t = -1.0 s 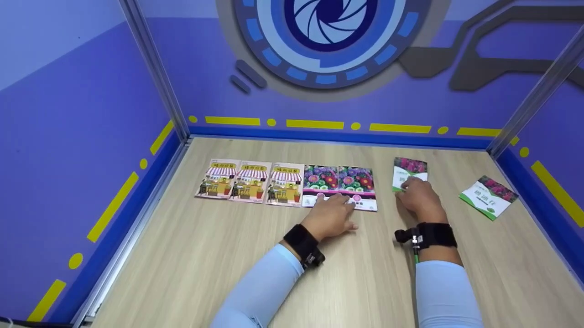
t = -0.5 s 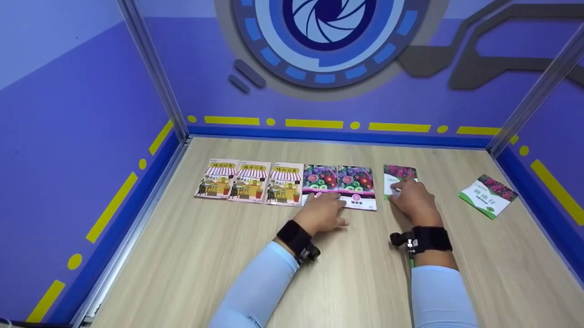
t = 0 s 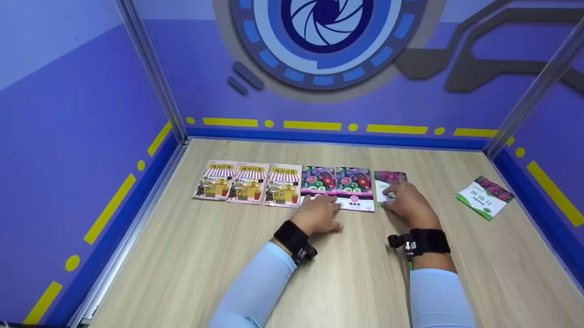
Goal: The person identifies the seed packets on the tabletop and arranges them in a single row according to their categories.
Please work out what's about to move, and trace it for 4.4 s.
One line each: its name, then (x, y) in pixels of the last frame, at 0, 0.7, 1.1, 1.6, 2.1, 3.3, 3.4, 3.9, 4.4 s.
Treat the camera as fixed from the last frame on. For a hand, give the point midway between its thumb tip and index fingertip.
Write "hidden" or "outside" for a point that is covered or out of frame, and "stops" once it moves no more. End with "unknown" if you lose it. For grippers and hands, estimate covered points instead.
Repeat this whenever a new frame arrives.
green and white seed packet with magenta flowers: (485, 197) (485, 197) (485, 197) (485, 197) (486, 197) (430, 193) (427, 193) stops
right hand: (386, 202) (383, 205) (382, 205) (412, 194) (456, 208) (427, 202) (425, 202) stops

